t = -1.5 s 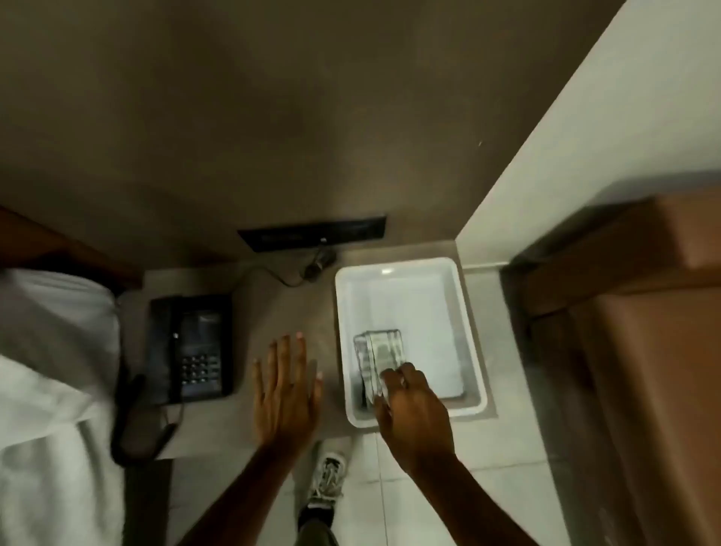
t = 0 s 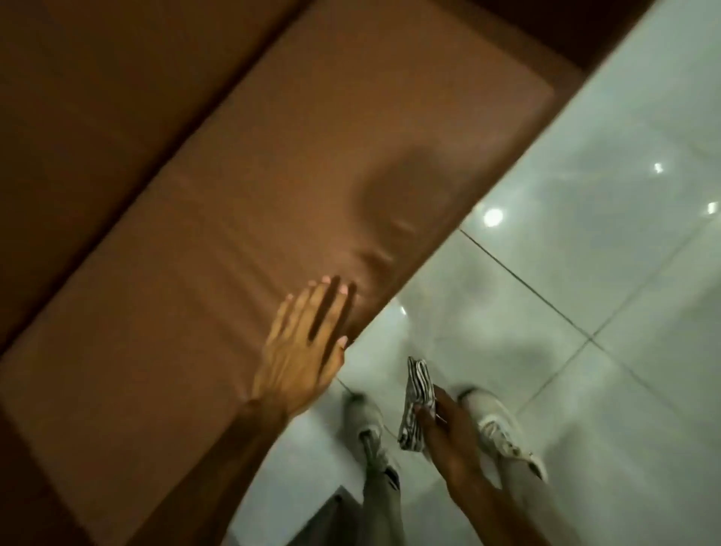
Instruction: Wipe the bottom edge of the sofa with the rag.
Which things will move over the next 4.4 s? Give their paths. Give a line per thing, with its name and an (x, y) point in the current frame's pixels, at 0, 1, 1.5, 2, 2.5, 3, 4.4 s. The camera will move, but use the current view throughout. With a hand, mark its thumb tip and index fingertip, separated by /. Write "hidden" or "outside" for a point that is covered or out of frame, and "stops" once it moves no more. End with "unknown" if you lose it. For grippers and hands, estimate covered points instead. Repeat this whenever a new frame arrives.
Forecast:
folded striped rag: (417, 403) (366, 335) (393, 304) (410, 286) (425, 271) (446, 251) (354, 342)
left hand: (338, 334)/(335, 284) (359, 304)/(367, 266) (407, 271)/(424, 228) (449, 232)/(463, 189) (447, 232)/(462, 190) (443, 235)/(458, 192) (404, 278)/(413, 233)
right hand: (418, 409)/(416, 391) (358, 342)/(368, 334) (387, 311)/(395, 302) (407, 290)/(415, 284) (425, 273)/(430, 269) (443, 254)/(449, 248) (339, 354)/(358, 338)

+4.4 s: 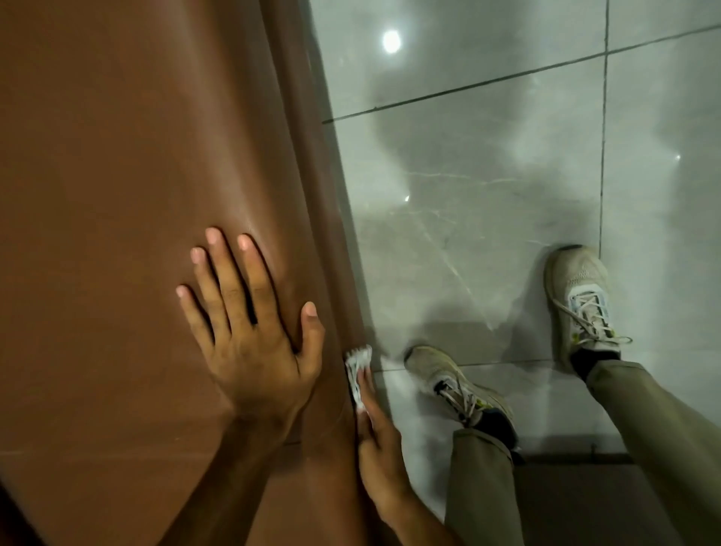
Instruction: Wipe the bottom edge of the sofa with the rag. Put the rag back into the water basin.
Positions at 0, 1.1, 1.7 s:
folded striped rag: (358, 375) outside outside
left hand: (298, 302)/(231, 248) outside outside
right hand: (357, 406)/(358, 368) outside outside

